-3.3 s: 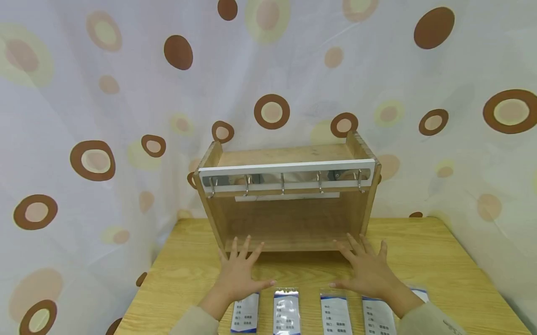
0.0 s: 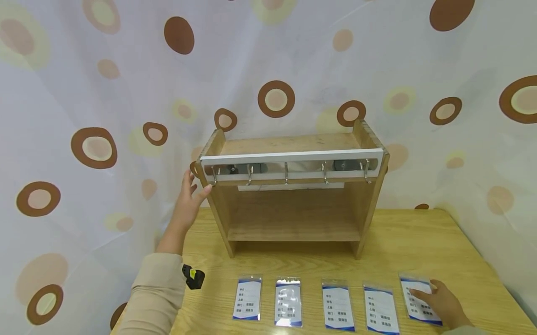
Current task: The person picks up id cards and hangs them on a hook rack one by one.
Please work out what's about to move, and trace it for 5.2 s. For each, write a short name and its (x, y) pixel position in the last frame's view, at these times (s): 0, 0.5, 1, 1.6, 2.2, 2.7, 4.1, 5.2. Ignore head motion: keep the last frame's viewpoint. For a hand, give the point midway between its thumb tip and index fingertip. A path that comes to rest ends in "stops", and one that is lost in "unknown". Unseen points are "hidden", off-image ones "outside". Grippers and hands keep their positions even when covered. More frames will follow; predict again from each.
blue and white ID card in clear sleeve: hidden (421, 299) (422, 301) (420, 299) (421, 301) (421, 303) (392, 271) (383, 239)
left hand: (209, 175) (206, 167) (209, 161) (209, 160) (209, 157) (211, 155) stops

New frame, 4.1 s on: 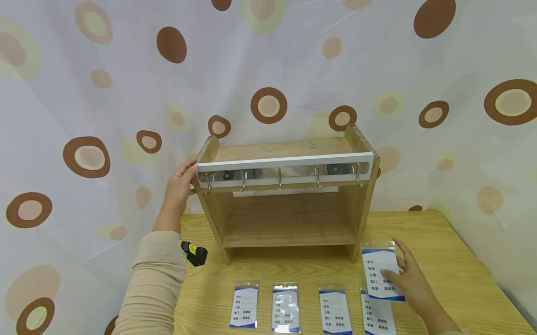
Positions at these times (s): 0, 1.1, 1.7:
blue and white ID card in clear sleeve: (382, 272) (368, 246) (367, 226)
right hand: (389, 249) (377, 222) (375, 202)

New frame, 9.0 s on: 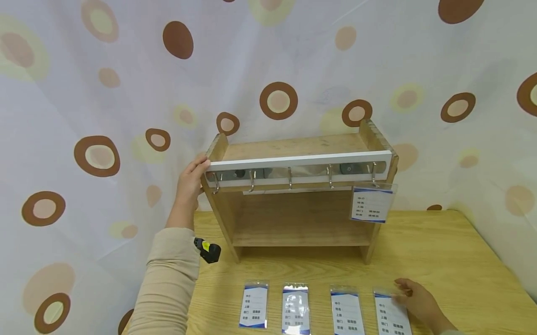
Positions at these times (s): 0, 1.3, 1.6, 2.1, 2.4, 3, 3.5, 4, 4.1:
blue and white ID card in clear sleeve: (392, 315) (389, 313) (388, 311) (389, 302) (384, 295) (369, 275) (358, 261) (348, 246) (347, 241)
right hand: (394, 284) (392, 293) (391, 290) (391, 273) (388, 266) (376, 248) (364, 235) (356, 220) (355, 216)

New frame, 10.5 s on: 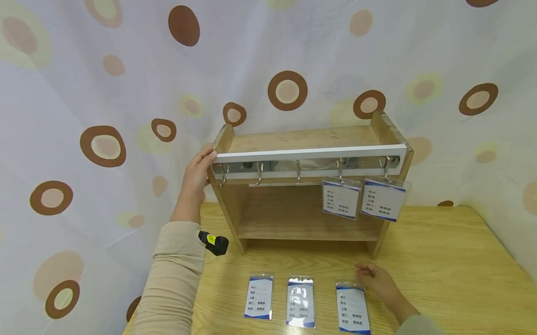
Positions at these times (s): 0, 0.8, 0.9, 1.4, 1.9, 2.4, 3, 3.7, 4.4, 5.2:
blue and white ID card in clear sleeve: (352, 308) (352, 308) (352, 308) (352, 309) (351, 310) (354, 307) (348, 301) (338, 284) (324, 252) hidden
right hand: (358, 266) (358, 275) (359, 276) (355, 288) (357, 290) (360, 288) (352, 274) (344, 257) (334, 228) unknown

